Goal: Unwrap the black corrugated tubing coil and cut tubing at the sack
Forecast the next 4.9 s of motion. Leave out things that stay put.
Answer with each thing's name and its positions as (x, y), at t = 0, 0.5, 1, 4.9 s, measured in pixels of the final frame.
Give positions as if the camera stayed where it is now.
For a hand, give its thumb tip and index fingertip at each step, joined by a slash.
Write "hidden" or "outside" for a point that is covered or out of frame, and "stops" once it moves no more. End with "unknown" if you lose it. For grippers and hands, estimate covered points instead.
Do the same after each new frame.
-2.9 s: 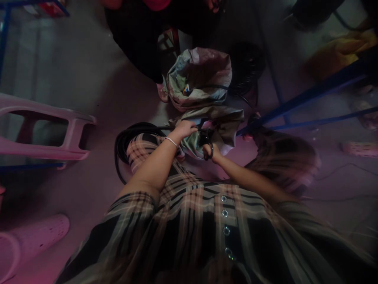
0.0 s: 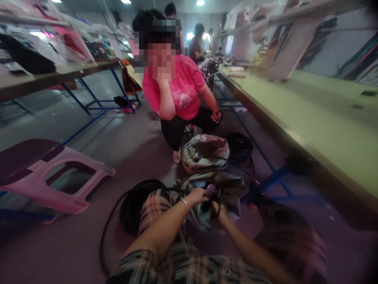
right hand: (211, 201)/(213, 208) (215, 196)/(217, 203) (214, 198)/(215, 204) (211, 197)/(212, 200)

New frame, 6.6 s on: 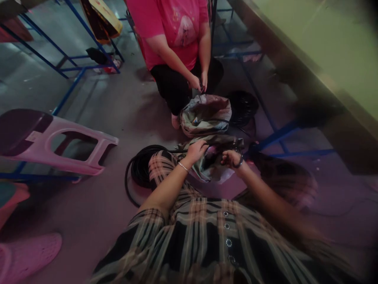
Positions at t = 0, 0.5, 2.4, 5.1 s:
black corrugated tubing coil: (143, 161) (142, 162) (155, 149) (155, 150)
black-handled scissors: (237, 155) (235, 165) hidden hidden
crumpled green woven sack: (213, 158) (212, 158) (220, 160) (215, 163)
left hand: (207, 145)/(208, 145) (199, 146)/(199, 145) (198, 140)/(195, 137) (201, 162)/(200, 163)
right hand: (224, 153)/(224, 156) (227, 162)/(229, 165) unknown

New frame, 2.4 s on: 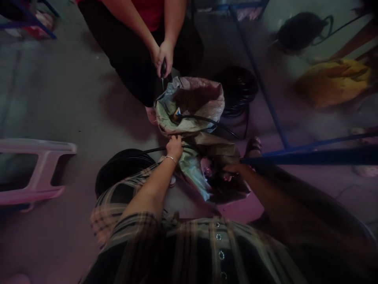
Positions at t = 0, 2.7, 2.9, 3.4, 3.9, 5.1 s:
black corrugated tubing coil: (121, 166) (126, 162) (126, 162) (125, 164) (95, 213) (104, 220)
black-handled scissors: hidden hidden hidden (217, 166) hidden (218, 211)
crumpled green woven sack: (213, 168) (206, 168) (206, 166) (205, 167) (217, 203) (217, 203)
left hand: (183, 143)/(179, 138) (190, 167)/(189, 167) (185, 173)/(183, 175) (190, 165)/(190, 162) (187, 169)/(190, 160) (191, 183)/(194, 176)

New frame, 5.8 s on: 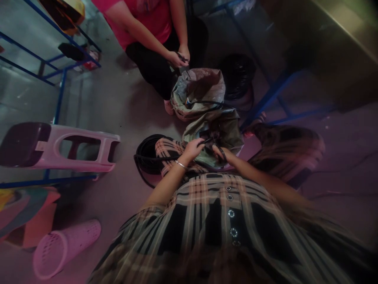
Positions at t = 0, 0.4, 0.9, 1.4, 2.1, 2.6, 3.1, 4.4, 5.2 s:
right hand: (209, 148)/(213, 154) (213, 157)/(214, 158) (212, 157)/(215, 158) (211, 156)/(214, 158) (210, 158)/(210, 159) (211, 158)/(212, 162) (212, 158)/(213, 161) (208, 155)/(210, 159) (209, 156)/(211, 159)

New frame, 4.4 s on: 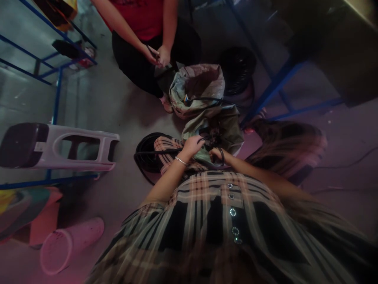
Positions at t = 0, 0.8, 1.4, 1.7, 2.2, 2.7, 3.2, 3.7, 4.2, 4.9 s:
left hand: (203, 141)/(204, 141) (202, 141)/(203, 142) (203, 142)/(203, 143) (203, 142)/(203, 143) (200, 144)/(201, 143) (198, 140)/(200, 137) (203, 142)/(205, 140) (203, 142)/(204, 141) (196, 143)/(195, 144) (197, 142)/(195, 144)

